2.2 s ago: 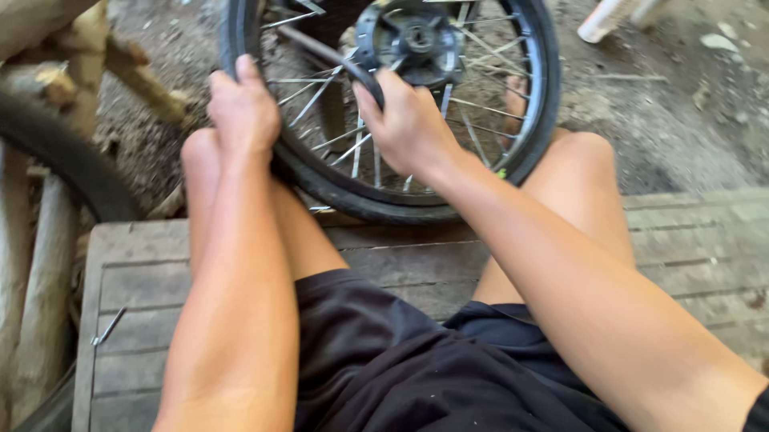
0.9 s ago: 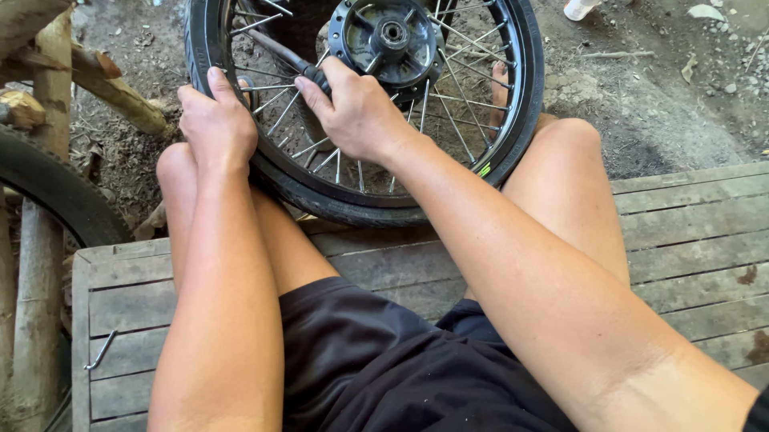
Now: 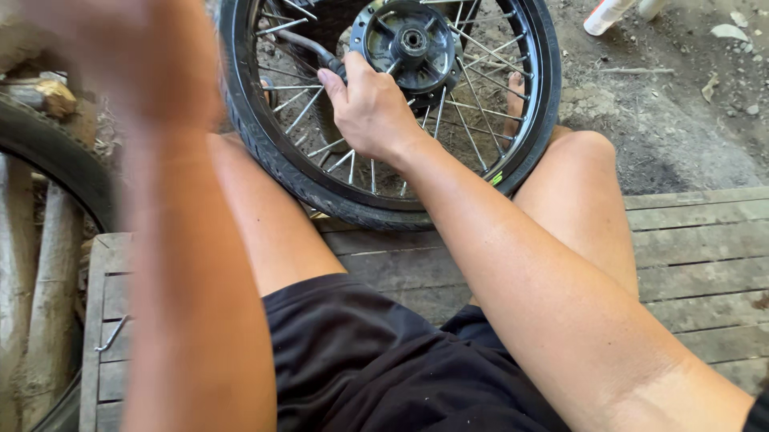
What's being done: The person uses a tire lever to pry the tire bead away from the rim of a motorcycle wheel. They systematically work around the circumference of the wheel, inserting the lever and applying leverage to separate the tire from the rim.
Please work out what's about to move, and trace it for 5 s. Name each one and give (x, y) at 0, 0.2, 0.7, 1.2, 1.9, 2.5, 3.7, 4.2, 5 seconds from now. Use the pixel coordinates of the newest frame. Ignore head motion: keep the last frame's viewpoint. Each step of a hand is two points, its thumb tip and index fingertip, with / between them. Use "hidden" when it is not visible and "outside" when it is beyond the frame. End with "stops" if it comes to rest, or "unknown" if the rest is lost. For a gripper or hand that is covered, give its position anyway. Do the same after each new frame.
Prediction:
hacksaw with black handle: (322, 58) (319, 57) (320, 57) (313, 56) (371, 84) (310, 59) (328, 66) (406, 137) (408, 134)
left hand: (209, 50)/(194, 34) (219, 79)/(203, 75) (220, 82)/(195, 87) (221, 68)/(184, 80) (244, 51)/(222, 81) (231, 58)/(219, 86) (236, 58)/(222, 85) (233, 52)/(220, 82) (232, 47)/(222, 77)
right hand: (322, 70)/(345, 77) (320, 69)/(344, 70) (323, 70)/(344, 76) (318, 67)/(345, 79) (406, 119)/(417, 131) (320, 72)/(341, 80) (338, 85)/(358, 94) (465, 207)/(470, 206) (459, 195)/(472, 205)

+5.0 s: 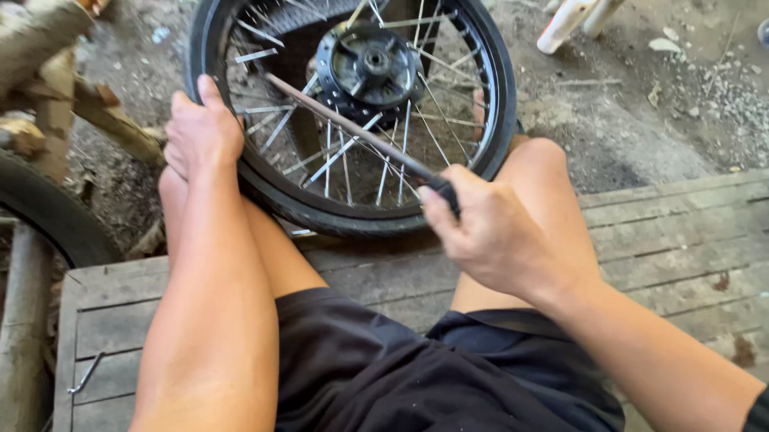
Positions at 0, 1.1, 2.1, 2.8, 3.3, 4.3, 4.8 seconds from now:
hacksaw with black handle: (373, 143) (383, 147) (366, 151) (382, 143) (344, 106) (291, 92) (385, 152)
left hand: (204, 75)/(195, 104) (206, 81)/(197, 109) (205, 87)/(198, 114) (204, 82)/(197, 109) (207, 78)/(191, 96) (206, 95)/(198, 117) (205, 89)/(196, 114)
right hand: (423, 195)/(437, 205) (435, 201)/(445, 211) (418, 206)/(435, 219) (437, 196)/(451, 211) (388, 137)/(409, 157) (306, 104)/(332, 125) (434, 205)/(443, 209)

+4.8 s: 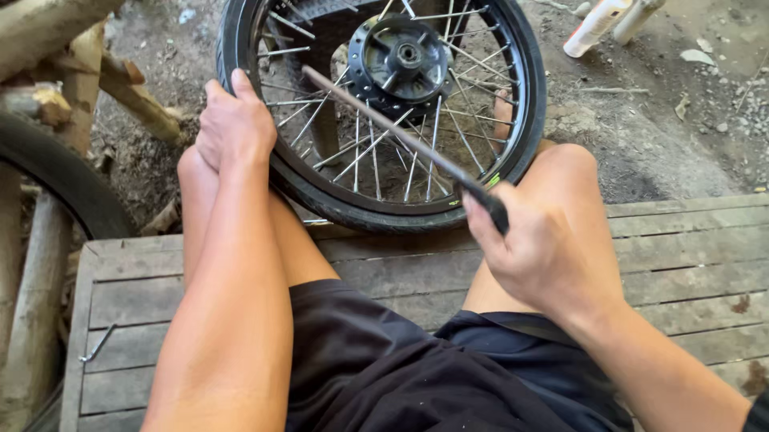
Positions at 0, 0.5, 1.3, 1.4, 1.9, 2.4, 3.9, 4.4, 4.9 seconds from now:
spoked motorcycle wheel with tire: (393, 68) (396, 70) (390, 64) (389, 65) (389, 68) (399, 70) (406, 71) (401, 76) (402, 81)
hacksaw with black handle: (415, 145) (333, 86) (433, 150) (423, 144) (315, 72) (328, 66) (429, 112) (410, 114) (430, 130)
left hand: (235, 70)/(224, 95) (241, 74)/(224, 93) (235, 67)/(224, 89) (232, 66)/(219, 88) (234, 76)/(220, 96) (241, 77)/(228, 100) (256, 82)/(213, 56) (253, 64)/(264, 87) (249, 68)/(258, 84)
right hand: (462, 203)/(470, 208) (353, 105)/(370, 122) (482, 211)/(496, 221) (474, 201)/(495, 216) (326, 86)/(348, 108) (340, 71)/(363, 103) (451, 143)/(451, 182) (432, 152)/(431, 163) (456, 172)/(458, 174)

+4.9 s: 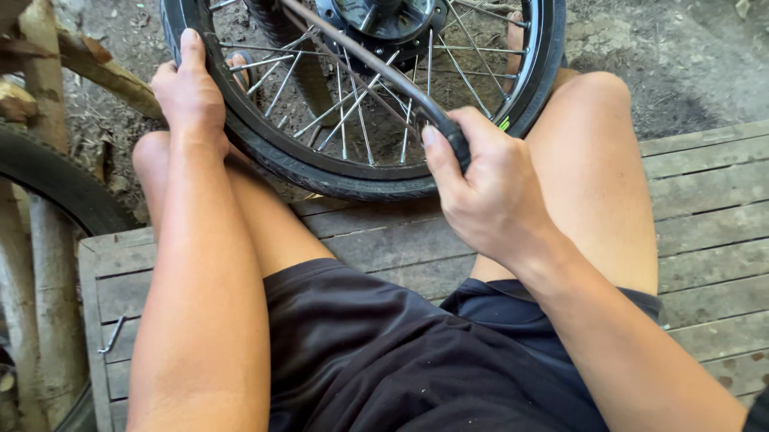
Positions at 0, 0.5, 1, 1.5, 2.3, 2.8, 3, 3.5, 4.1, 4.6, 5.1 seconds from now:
spoked motorcycle wheel with tire: (373, 17) (374, 11) (367, 1) outside (369, 3) (359, 4) (357, 10) (354, 1) (350, 12) (349, 15) (350, 20)
hacksaw with black handle: (387, 84) (414, 96) (442, 85) (477, 110) (405, 131) (383, 120) (358, 121) (321, 89) (296, 80) (300, 87) (304, 108)
left hand: (183, 31)/(202, 48) (196, 36)/(193, 16) (276, 35)/(271, 15) (278, 42)/(281, 17) (214, 91)/(201, 132) (196, 103)/(215, 114) (168, 77)/(188, 94) (145, 7)/(174, 37) outside (174, 51)/(172, 63) (174, 59)/(158, 68)
right hand: (425, 135)/(432, 136) (481, 161)/(476, 158) (518, 158)/(510, 167) (560, 194)/(550, 200) (462, 175)/(463, 177) (431, 160)/(437, 161) (402, 163)/(410, 161) (362, 137)/(376, 135) (338, 140)/(350, 141) (345, 132)/(369, 152) (359, 165)/(382, 187)

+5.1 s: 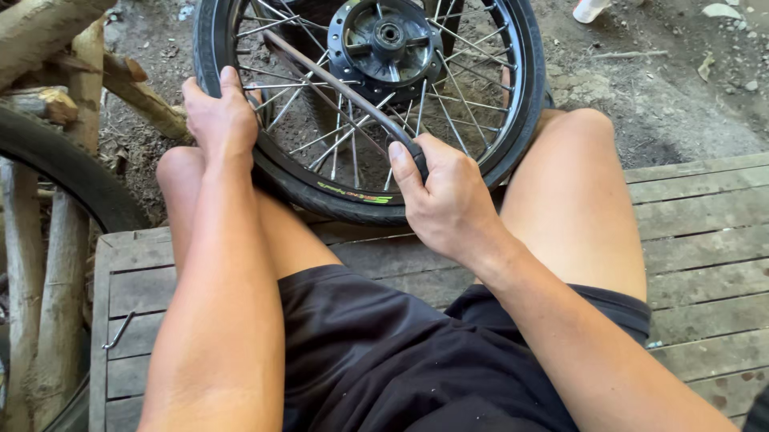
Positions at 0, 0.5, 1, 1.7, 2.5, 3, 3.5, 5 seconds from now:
hacksaw with black handle: (351, 101) (368, 109) (379, 122) (377, 121) (383, 127) (381, 125) (368, 105) (375, 123)
left hand: (227, 69)/(209, 77) (236, 93)/(194, 96) (243, 91)/(199, 91) stops
right hand: (392, 149)/(407, 174) (412, 152)/(428, 175) (426, 181)/(441, 199) (426, 170)/(441, 185) (432, 185)/(445, 204) (428, 182)/(441, 200) (409, 132)/(427, 157) (424, 176)/(435, 198)

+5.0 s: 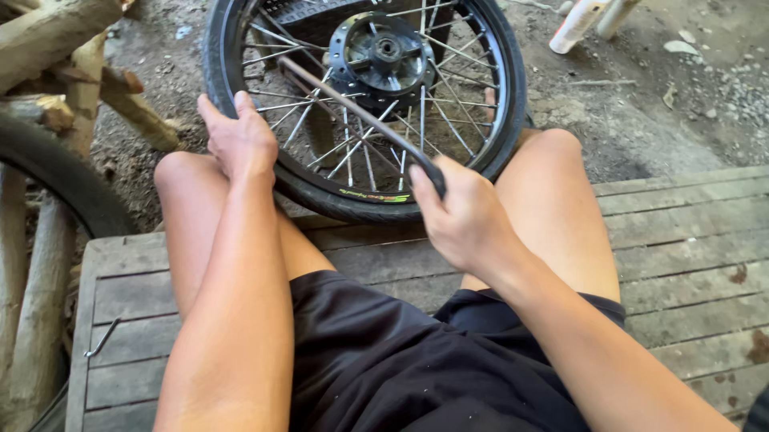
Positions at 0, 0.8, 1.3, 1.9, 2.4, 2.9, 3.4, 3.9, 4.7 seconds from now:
hacksaw with black handle: (370, 124) (359, 103) (360, 102) (440, 95) (371, 77) (309, 76) (331, 98) (358, 100) (364, 127)
left hand: (242, 95)/(200, 96) (241, 99)/(193, 98) (258, 113)/(220, 117) (258, 86)/(210, 86) (243, 74)/(221, 85) (215, 69)/(233, 104) (245, 113)/(266, 145) (224, 65)/(231, 105) (219, 86)/(258, 109)
right hand: (415, 173)/(425, 195) (384, 133)/(391, 161) (382, 121)/(390, 154) (489, 141)/(492, 170) (406, 86)/(403, 123) (343, 58)/(344, 91) (354, 93)/(357, 127) (384, 104)/(393, 136) (396, 139)/(412, 162)

